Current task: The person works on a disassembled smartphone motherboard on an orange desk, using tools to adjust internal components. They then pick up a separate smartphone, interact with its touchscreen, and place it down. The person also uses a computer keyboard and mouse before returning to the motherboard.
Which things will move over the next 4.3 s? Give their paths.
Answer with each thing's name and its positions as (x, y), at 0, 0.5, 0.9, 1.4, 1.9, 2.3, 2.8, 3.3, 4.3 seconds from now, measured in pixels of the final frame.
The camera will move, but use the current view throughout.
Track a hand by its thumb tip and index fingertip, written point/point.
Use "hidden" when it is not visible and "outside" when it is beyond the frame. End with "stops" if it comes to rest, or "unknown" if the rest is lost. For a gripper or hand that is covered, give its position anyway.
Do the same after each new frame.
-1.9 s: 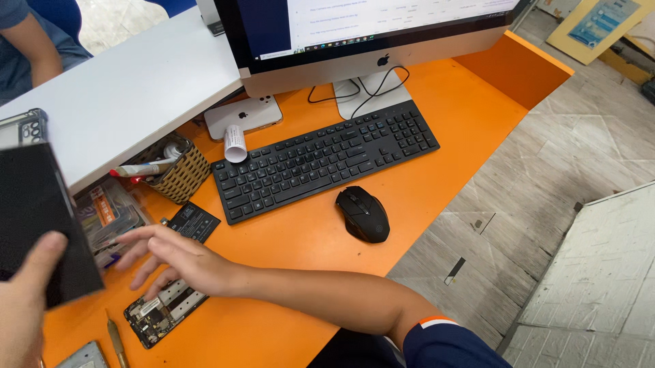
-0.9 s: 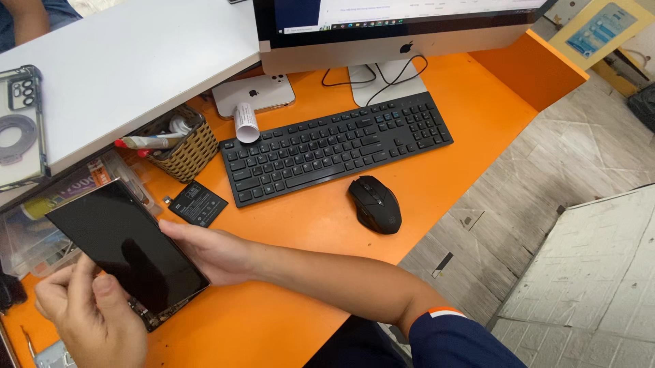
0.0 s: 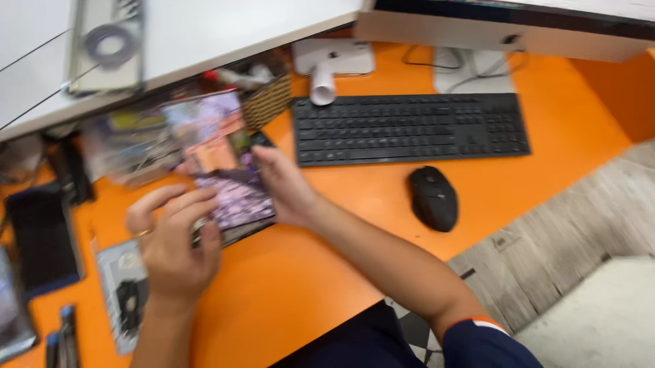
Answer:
large black touchscreen smartphone: (220, 164) (229, 167) (230, 176) (226, 173) (229, 176) (226, 172) (230, 176) (242, 171) (225, 182)
left hand: (211, 226)/(214, 208) (233, 237)/(234, 211) (214, 220)/(205, 187) (204, 225)/(207, 195) (206, 222)/(216, 198) (199, 224)/(213, 198) (197, 230)/(209, 197) (202, 211)/(206, 195) (177, 220)/(180, 207)
right hand: (251, 157)/(217, 172) (253, 149)/(211, 163) (262, 160)/(225, 176) (256, 156)/(219, 173) (255, 157)/(221, 178) (250, 151)/(215, 175) (256, 154)/(217, 178) (273, 165)/(238, 183) (248, 175)/(207, 156)

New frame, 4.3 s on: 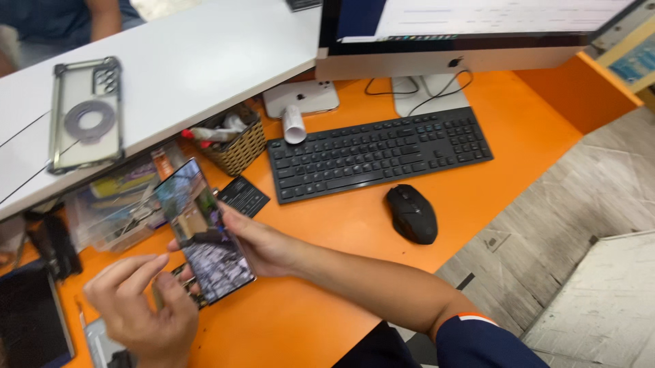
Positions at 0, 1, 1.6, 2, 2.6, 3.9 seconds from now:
large black touchscreen smartphone: (206, 231) (218, 215) (204, 223) (194, 234) (207, 228) (203, 229)
left hand: (161, 277)/(163, 263) (161, 272)/(159, 252) (184, 268)/(175, 245) (168, 281)/(162, 263) (176, 275)/(173, 251) (180, 268)/(188, 244)
right hand: (227, 221)/(186, 208) (248, 199)/(215, 212) (232, 207)/(205, 228) (223, 216)/(201, 230) (226, 199)/(195, 228) (229, 203)/(201, 234)

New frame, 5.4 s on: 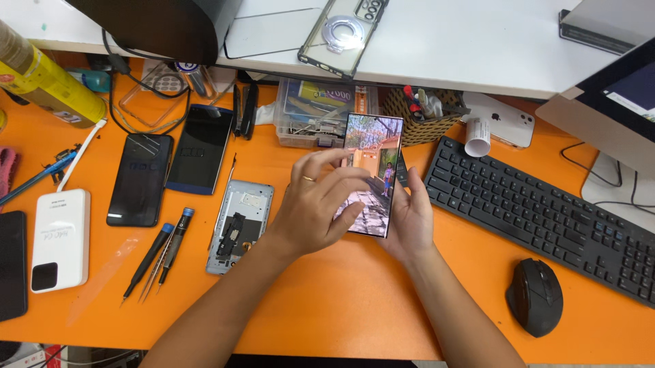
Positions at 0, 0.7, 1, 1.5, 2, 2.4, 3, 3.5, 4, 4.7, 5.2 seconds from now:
large black touchscreen smartphone: (368, 176) (369, 176) (370, 176) (371, 175) (375, 175) (373, 179) (345, 200) (368, 186) (384, 182) (458, 171) (409, 170)
left hand: (365, 209)/(370, 193) (363, 201)/(365, 184) (362, 203)/(367, 185) (364, 207)/(363, 191) (359, 205)/(364, 185) (361, 208)/(368, 186) (350, 184)/(355, 141) (373, 228)/(383, 195) (351, 203)/(364, 174) (358, 213)/(368, 190) (362, 214)/(364, 179)
right hand: (412, 170)/(368, 170) (414, 169)/(367, 167) (414, 171)/(368, 168) (416, 174)/(369, 166) (405, 173)/(378, 172) (403, 167)/(368, 173) (369, 194)/(351, 170) (394, 177)/(353, 171) (416, 172)/(365, 167) (519, 175)/(432, 143) (442, 176)/(397, 142)

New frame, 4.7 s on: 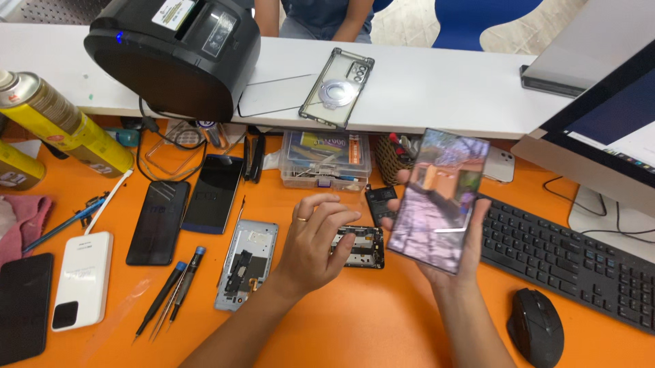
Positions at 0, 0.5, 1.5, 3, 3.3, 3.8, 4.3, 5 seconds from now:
large black touchscreen smartphone: (438, 200) (398, 202) (377, 209) (384, 210) (380, 210) (383, 208) (394, 174) (350, 73)
left hand: (352, 240)/(360, 220) (356, 241)/(357, 210) (363, 259)/(381, 217) (363, 244)/(351, 232) (375, 266)/(362, 216) (377, 265)/(373, 191) (385, 232)/(376, 155) (356, 104)/(332, 70)
right hand: (489, 201)/(413, 178) (425, 206)/(386, 178) (373, 239)/(378, 193) (389, 225)/(386, 184) (378, 226)/(380, 183) (383, 226)/(383, 186) (401, 225)/(395, 177) (376, 239)/(365, 198)

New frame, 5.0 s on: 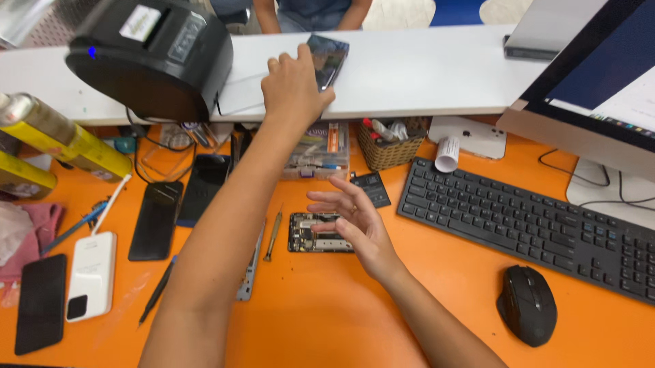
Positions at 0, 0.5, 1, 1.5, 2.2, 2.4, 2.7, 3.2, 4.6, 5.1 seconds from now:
large black touchscreen smartphone: (321, 63) (326, 72) (328, 71) (328, 71) (323, 73) (324, 73) (326, 74) (326, 73) (323, 77) (323, 77)
left hand: (331, 93)/(303, 62) (327, 107)/(311, 69) (330, 103)/(317, 56) (331, 61)/(318, 69) (319, 58)/(312, 68) (330, 98)/(319, 66) (330, 97)/(319, 64) (334, 90)/(318, 69) (353, 272)/(360, 244) (344, 273)/(362, 247)
right hand: (340, 224)/(332, 185) (332, 230)/(322, 197) (328, 232)/(318, 202) (327, 234)/(319, 206) (323, 239)/(314, 213) (322, 238)/(313, 216) (324, 238)/(314, 216) (323, 240)/(313, 218) (339, 260)/(358, 267) (340, 258)/(353, 283)

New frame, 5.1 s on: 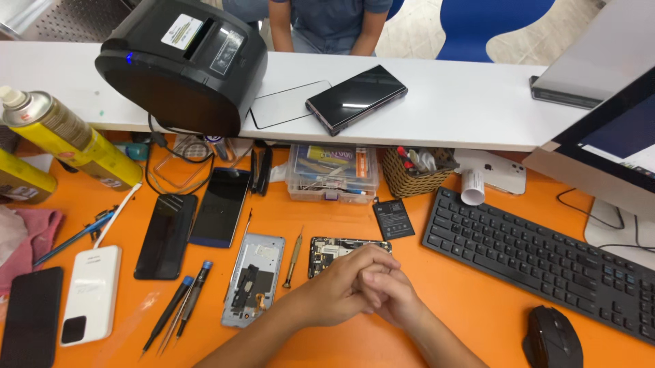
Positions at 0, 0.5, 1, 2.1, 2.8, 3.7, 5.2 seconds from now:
left hand: (375, 298)/(397, 273) (379, 296)/(395, 269) (381, 303)/(389, 259) (379, 104)/(369, 57) (390, 281)/(404, 258) (373, 282)/(385, 266) (370, 288)/(385, 268)
right hand: (366, 281)/(377, 308) (367, 277)/(376, 305) (363, 280)/(371, 307) (362, 266)/(360, 277) (383, 258)/(368, 266) (353, 283)/(350, 304) (361, 295)/(367, 307)

